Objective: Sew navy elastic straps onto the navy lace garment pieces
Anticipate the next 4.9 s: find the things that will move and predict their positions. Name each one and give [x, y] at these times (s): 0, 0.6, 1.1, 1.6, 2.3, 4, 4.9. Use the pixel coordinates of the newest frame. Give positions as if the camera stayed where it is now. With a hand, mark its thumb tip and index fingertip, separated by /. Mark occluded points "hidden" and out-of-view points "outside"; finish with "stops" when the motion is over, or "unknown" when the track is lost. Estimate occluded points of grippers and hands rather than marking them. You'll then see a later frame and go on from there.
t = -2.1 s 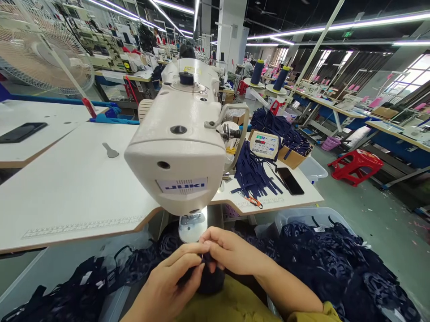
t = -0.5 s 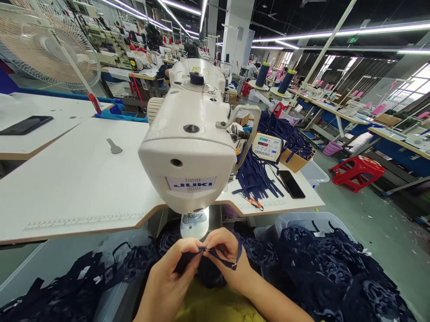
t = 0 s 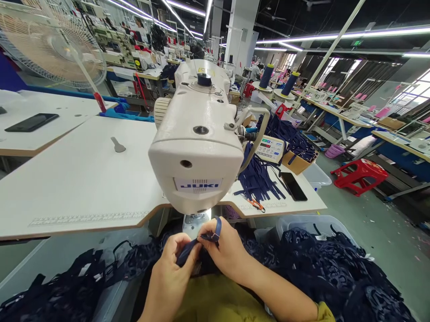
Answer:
navy lace garment: [203, 263] [208, 251] [212, 242] [213, 240] [214, 240] [207, 256] [205, 261]
navy elastic strap: [215, 233] [215, 213] hidden hidden hidden hidden hidden
left hand: [199, 245]/[190, 244] [195, 254]/[206, 238] [202, 241]/[206, 222] [202, 236]/[207, 220] [201, 234]/[202, 218] [181, 265]/[193, 246] [202, 265]/[206, 254]
right hand: [203, 238]/[201, 237] [205, 225]/[209, 215] [207, 202]/[203, 203] [207, 201]/[200, 197] [206, 200]/[200, 199] [216, 234]/[213, 246] [209, 237]/[208, 247]

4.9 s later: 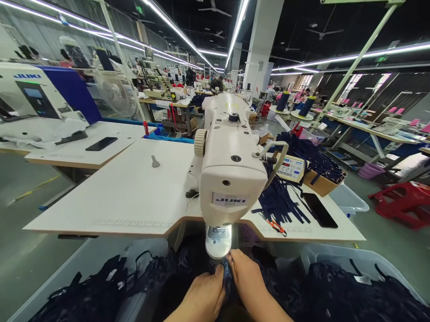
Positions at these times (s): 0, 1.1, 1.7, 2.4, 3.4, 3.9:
navy lace garment: [225, 279] [229, 253] [230, 250] [231, 250] [231, 249] [231, 255]
left hand: [221, 283]/[225, 272] [212, 252]/[226, 237] [212, 248]/[224, 233] [211, 247]/[223, 233] [224, 252]/[226, 234] [220, 261]/[228, 241]
right hand: [230, 253]/[228, 264] [231, 222]/[231, 221] [231, 216]/[228, 220] [231, 218]/[227, 218] [232, 219]/[230, 221] [232, 225]/[233, 223]

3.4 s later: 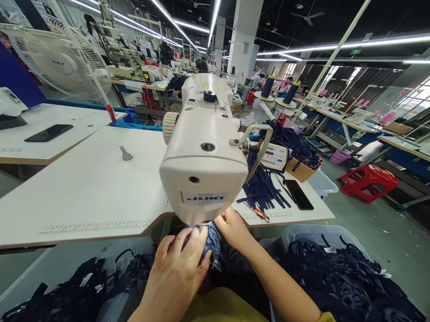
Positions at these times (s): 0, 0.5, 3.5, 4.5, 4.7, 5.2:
navy lace garment: [214, 245] [213, 252] hidden [203, 264] [200, 268] [200, 262]
navy elastic strap: hidden hidden hidden [213, 226] [215, 221] [218, 217]
left hand: [205, 250]/[207, 231] [201, 260]/[210, 238] unknown
right hand: [215, 214]/[213, 216] [215, 220]/[215, 218] [253, 184]/[253, 185] [217, 215]/[220, 214] [210, 227]/[211, 219] [211, 228]/[213, 219]

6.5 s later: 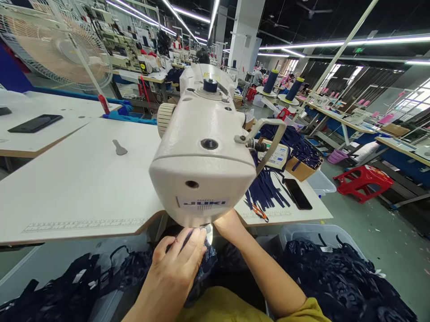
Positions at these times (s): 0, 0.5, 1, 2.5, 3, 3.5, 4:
navy lace garment: [208, 261] [210, 260] [210, 263] [213, 259] [213, 260] [211, 269] [199, 283]
left hand: [201, 247]/[209, 233] [202, 245]/[210, 231] [204, 248]/[205, 232] [205, 248]/[208, 231] [203, 249]/[207, 232] [202, 260]/[213, 241] [195, 272]/[201, 276]
right hand: [207, 209]/[201, 206] [205, 208]/[200, 205] [205, 211]/[201, 213] [205, 209]/[200, 211] [217, 225]/[216, 233] [213, 255]/[213, 264] [202, 254]/[202, 255]

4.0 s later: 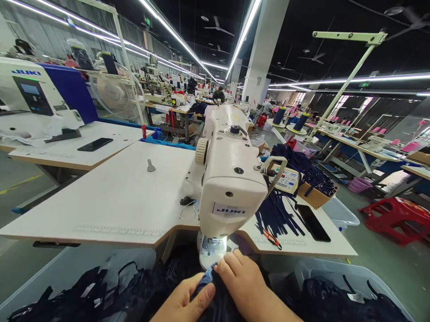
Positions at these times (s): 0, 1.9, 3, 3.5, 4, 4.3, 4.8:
navy lace garment: [215, 293] [231, 266] [221, 257] stops
left hand: [213, 280]/[216, 290] [229, 288]/[221, 250] [203, 270]/[221, 255] [204, 268]/[220, 250] [200, 264]/[220, 247] [204, 268]/[220, 248] [206, 270]/[220, 248]
right hand: [219, 264]/[218, 267] [251, 251]/[256, 260] [230, 249]/[226, 238] [228, 243]/[222, 238] [227, 238]/[222, 241] stops

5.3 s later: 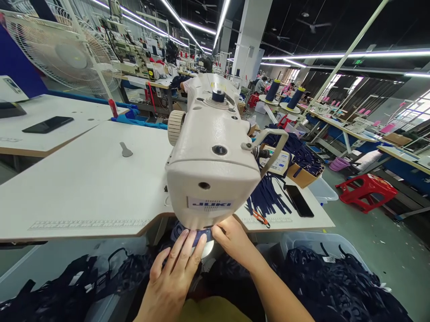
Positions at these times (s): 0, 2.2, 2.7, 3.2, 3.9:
navy lace garment: [204, 245] hidden [221, 258] [211, 271] [204, 283]
navy elastic strap: hidden hidden [259, 215] [221, 249] [204, 257]

